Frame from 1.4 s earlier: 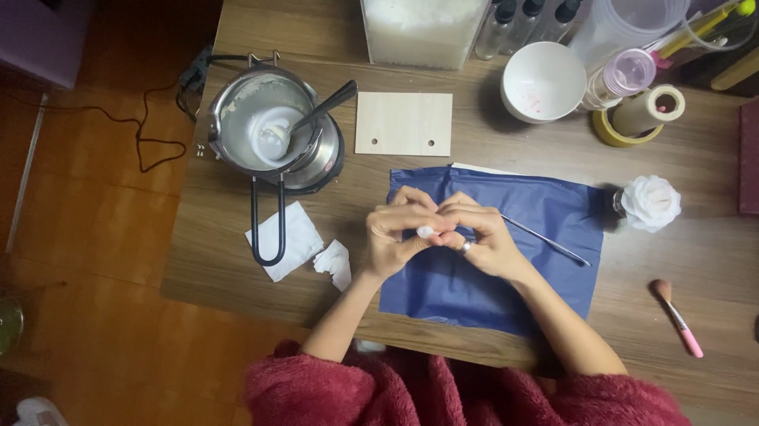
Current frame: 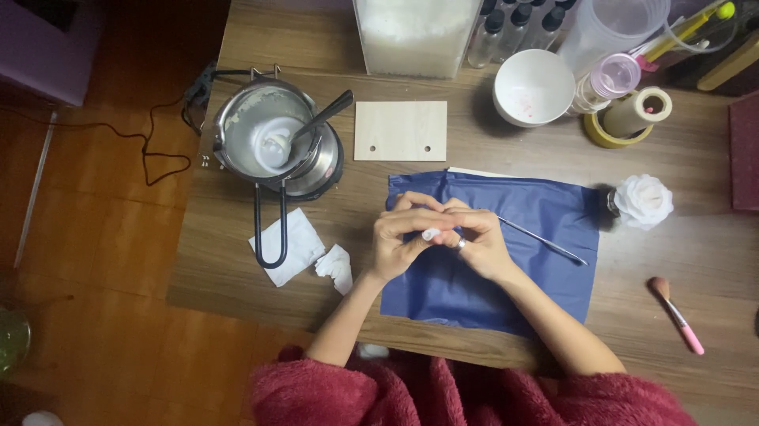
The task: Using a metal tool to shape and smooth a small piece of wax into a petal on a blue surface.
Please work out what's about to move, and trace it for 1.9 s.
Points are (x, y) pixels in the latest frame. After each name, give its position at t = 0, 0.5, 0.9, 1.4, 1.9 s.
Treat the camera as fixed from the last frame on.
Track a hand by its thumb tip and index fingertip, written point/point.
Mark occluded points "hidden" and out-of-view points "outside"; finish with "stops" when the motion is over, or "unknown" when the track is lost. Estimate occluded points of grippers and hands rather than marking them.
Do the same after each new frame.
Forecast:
small white wax petal: (431, 234) (417, 224) (406, 213) (389, 226) (337, 212)
metal spoon: (312, 124) (312, 124) (312, 124) (310, 124) (269, 111)
left hand: (443, 238)/(451, 228) (435, 233)/(442, 228) (421, 213)/(420, 225) (395, 211)/(374, 241) (333, 189)/(360, 189)
right hand: (434, 236)/(430, 234) (424, 241)/(424, 234) (449, 210)/(462, 225) (354, 125)/(359, 93) (293, 105)/(288, 106)

